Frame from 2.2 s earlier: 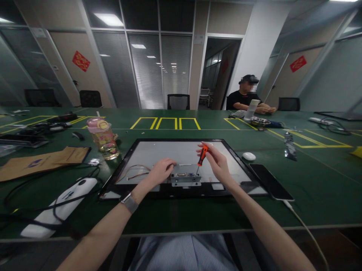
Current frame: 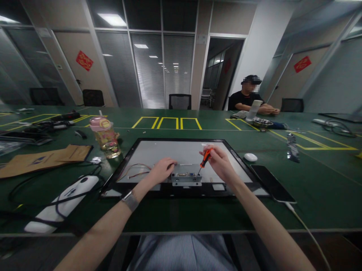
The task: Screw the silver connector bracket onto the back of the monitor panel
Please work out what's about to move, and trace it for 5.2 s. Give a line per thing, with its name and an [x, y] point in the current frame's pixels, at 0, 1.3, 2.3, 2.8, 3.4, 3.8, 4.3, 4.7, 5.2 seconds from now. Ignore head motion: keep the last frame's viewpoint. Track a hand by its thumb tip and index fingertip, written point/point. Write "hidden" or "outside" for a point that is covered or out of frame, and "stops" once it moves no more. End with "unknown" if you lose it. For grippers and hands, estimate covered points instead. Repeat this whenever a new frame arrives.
left hand: [173, 165]/[178, 165] [188, 189]/[203, 184] [170, 166]/[173, 166] stops
right hand: [212, 150]/[207, 149] [211, 150]/[206, 145] [211, 149]/[206, 145] [209, 151]/[204, 144] [205, 153]/[203, 146] [205, 154]/[202, 146] [209, 151]/[204, 146] [211, 151]/[205, 148] [204, 153]/[200, 154]

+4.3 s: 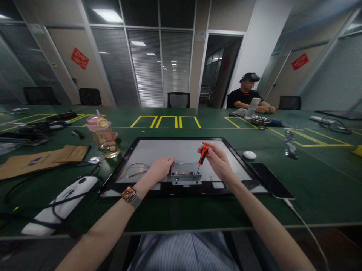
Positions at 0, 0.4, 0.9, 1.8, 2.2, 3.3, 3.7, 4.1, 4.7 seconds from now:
right hand: [209, 149]/[203, 145] [210, 149]/[204, 147] [203, 152]/[200, 153] [202, 151]/[196, 145] [203, 152]/[197, 143] [200, 152]/[199, 147] [200, 152]/[198, 147] [202, 151]/[199, 144] [206, 152]/[199, 144]

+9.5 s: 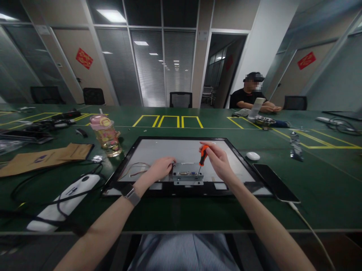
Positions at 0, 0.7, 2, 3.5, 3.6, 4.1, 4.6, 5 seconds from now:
right hand: [207, 149]/[201, 144] [209, 150]/[202, 145] [206, 151]/[202, 150] [207, 151]/[204, 153] [206, 151]/[203, 153] [207, 151]/[202, 152] [208, 148]/[201, 146] [209, 148]/[202, 145]

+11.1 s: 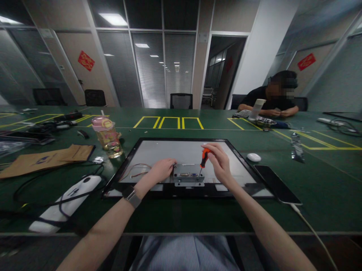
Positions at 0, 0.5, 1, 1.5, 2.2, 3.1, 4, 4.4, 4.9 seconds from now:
orange and black screwdriver: [204, 161] [204, 162] [202, 162] [203, 161] [203, 161] [203, 161] [202, 160] [203, 160] [196, 160]
right hand: [209, 153]/[201, 148] [205, 154]/[203, 151] [207, 152]/[203, 148] [210, 150]/[205, 152] [210, 149]/[204, 149] [203, 154]/[202, 149] [205, 153]/[201, 143] [205, 155]/[205, 141] [198, 156]/[202, 148]

